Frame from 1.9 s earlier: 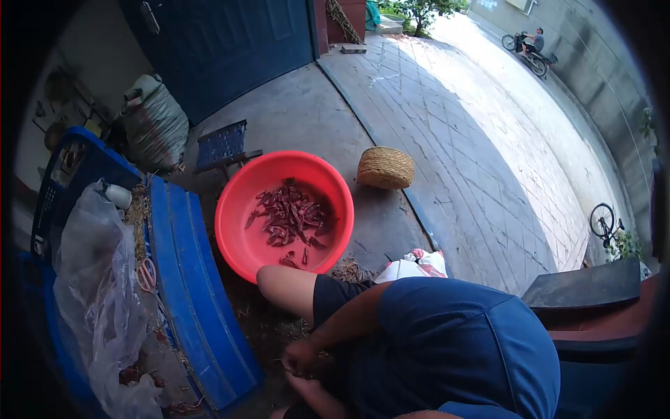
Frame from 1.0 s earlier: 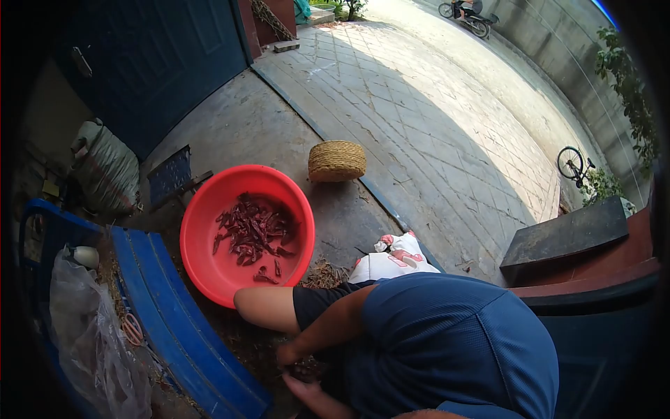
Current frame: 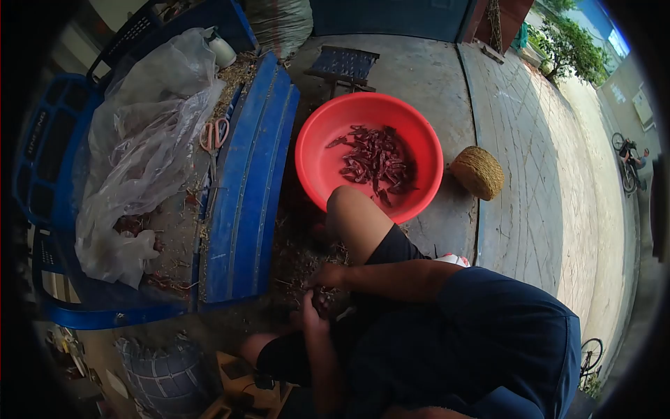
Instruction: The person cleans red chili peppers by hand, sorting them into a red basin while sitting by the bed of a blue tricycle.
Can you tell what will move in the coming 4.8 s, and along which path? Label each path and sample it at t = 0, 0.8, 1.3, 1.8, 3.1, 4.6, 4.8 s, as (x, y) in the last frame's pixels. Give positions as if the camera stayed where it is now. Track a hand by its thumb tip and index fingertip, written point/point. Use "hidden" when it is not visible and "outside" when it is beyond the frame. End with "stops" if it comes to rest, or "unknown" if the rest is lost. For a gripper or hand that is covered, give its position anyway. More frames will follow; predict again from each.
dried red chili pepper: hidden (318, 293) (320, 286) (321, 283) (298, 295) hidden hidden
left hand: (309, 292)/(315, 288) (311, 299)/(317, 299) (315, 295)/(320, 295) (318, 293)/(324, 295) (301, 303)/(307, 300) (322, 289)/(328, 293) unknown
right hand: (307, 287)/(311, 291) (309, 286)/(313, 284) (316, 276)/(318, 278) (321, 269)/(326, 270) (300, 291)/(302, 286) (262, 228)/(253, 215) (193, 239)/(184, 235)

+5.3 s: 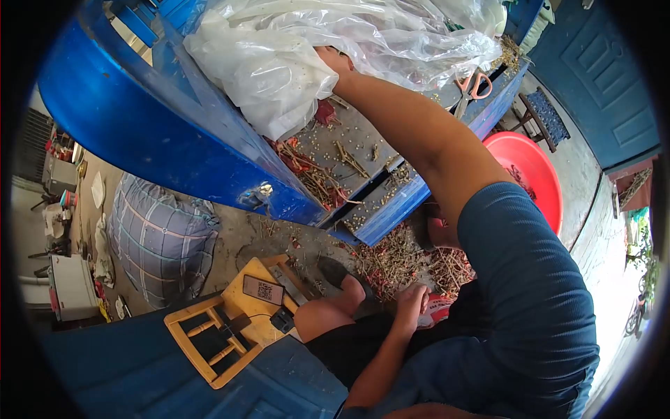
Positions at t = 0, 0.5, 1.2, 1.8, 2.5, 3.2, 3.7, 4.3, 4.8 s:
long dried red chili pepper: hidden hidden (384, 93) (376, 84) (459, 267) (414, 324) (416, 316) stops
left hand: (423, 286)/(428, 292) (429, 288)/(433, 293) (426, 290)/(430, 296) (426, 291)/(429, 297) (429, 301)/(432, 305) (398, 300)/(408, 301) (411, 300)/(419, 303) (412, 298)/(419, 301) (414, 295)/(419, 295)
right hand: (295, 81)/(293, 55) (348, 109)/(340, 98) (404, 92)/(404, 84) (392, 86)/(396, 78) (475, 268)/(472, 255) (422, 335)/(415, 329) (420, 308)/(419, 300) (422, 293)/(417, 293) (418, 288)/(414, 290)

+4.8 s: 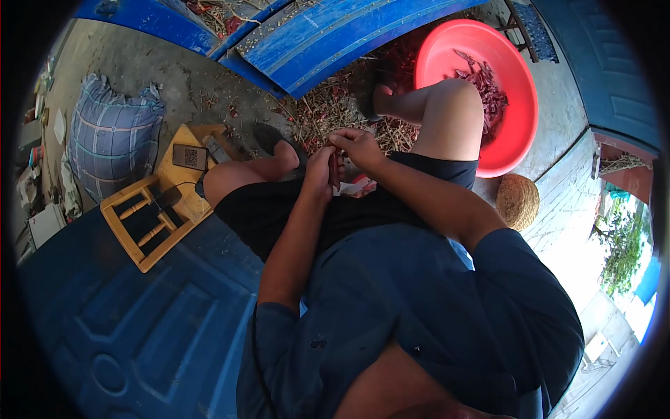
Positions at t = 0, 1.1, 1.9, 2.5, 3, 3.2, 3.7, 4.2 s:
long dried red chili pepper: (335, 169) (347, 162) (333, 166) (365, 128) (386, 61) (487, 60) hidden hidden
left hand: (332, 148)/(338, 149) (350, 156)/(353, 155) (334, 149)/(335, 150) (343, 156)/(345, 164) (345, 154)/(349, 163) (340, 150)/(343, 157) (336, 149)/(342, 156) (342, 149)/(347, 157)
right hand: (334, 137)/(331, 141) (350, 138)/(354, 133) (344, 132)/(339, 130) (385, 121)/(384, 114) (426, 58)/(421, 53) (511, 70)/(511, 68) outside outside

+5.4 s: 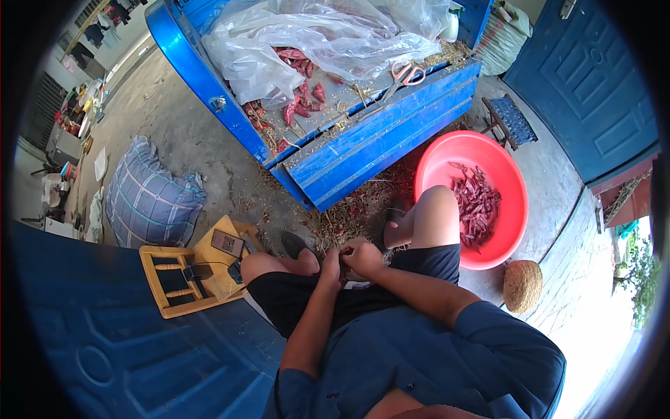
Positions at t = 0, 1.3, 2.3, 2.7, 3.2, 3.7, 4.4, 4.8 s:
plump dried red chili pepper: (343, 266) (346, 263) (353, 259) (346, 247) (339, 254) (430, 180) hidden hidden
short dried red chili pepper: (318, 92) (318, 92) (318, 92) (318, 92) (318, 92) (318, 92) (319, 91) (402, 106)
left hand: (339, 247)/(349, 250) (345, 245)/(354, 248) (351, 246)/(355, 247) (341, 237)/(343, 238) (337, 246)/(338, 247) (351, 253)/(358, 257) (344, 246)/(350, 249) (353, 242)/(359, 246)
right hand: (346, 258)/(344, 248) (350, 235)/(352, 241) (356, 239)/(357, 236) (345, 222)/(353, 226) (364, 216)/(363, 218) (447, 169)/(444, 169) (314, 93)/(322, 90) (399, 115)/(401, 112)

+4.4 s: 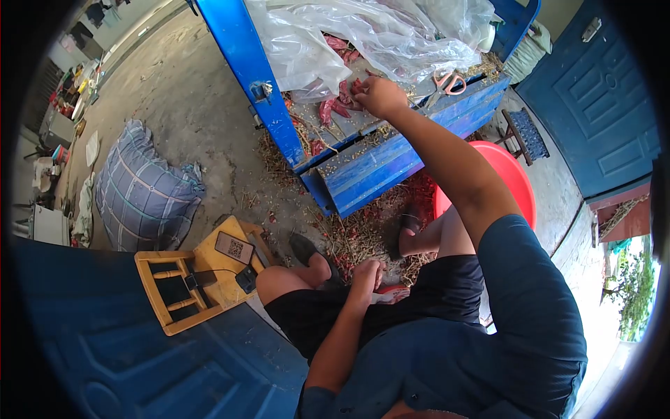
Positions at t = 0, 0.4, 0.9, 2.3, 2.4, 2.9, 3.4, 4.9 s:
short dried red chili pepper: (357, 88) (447, 119) hidden hidden hidden hidden hidden hidden
small dried red chili pepper: (375, 77) (375, 77) (375, 77) hidden hidden hidden (378, 272) (382, 261)
right hand: (360, 91)/(368, 89) (457, 132)/(457, 128) (394, 102)/(394, 94) (405, 251)/(403, 253) (403, 254)/(402, 255) (394, 299)/(390, 295) (380, 272)/(381, 267) (451, 91)/(447, 80)

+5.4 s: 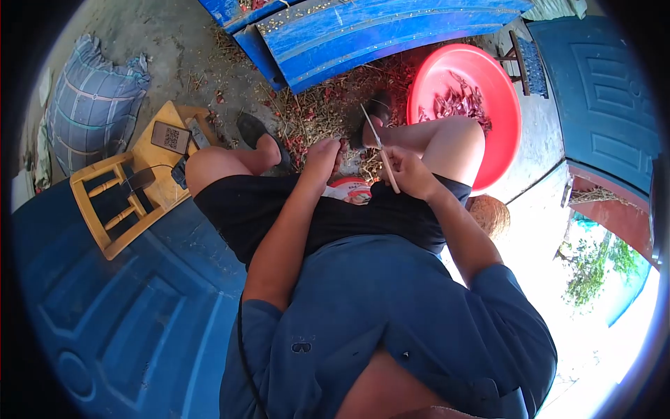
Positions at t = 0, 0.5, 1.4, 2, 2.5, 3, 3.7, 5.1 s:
pink-handled scissors: (380, 148) (366, 162) (372, 153) (359, 129) (491, 46) outside (472, 41) (340, 131)
curved dried red chili pepper: outside outside outside outside outside outside outside (338, 161)
left hand: (337, 143)/(344, 150) (328, 149)/(336, 155) (331, 145)/(339, 154) (337, 151)/(342, 160) (354, 148)/(358, 157) (324, 141)/(331, 150) (354, 149)/(359, 157) (328, 146)/(337, 155)
right hand: (379, 168)/(378, 161) (363, 185)/(372, 170) (371, 167)/(378, 163) (346, 149)/(354, 139) (464, 54)/(474, 60) outside (451, 49)/(465, 56) (340, 145)/(350, 150)

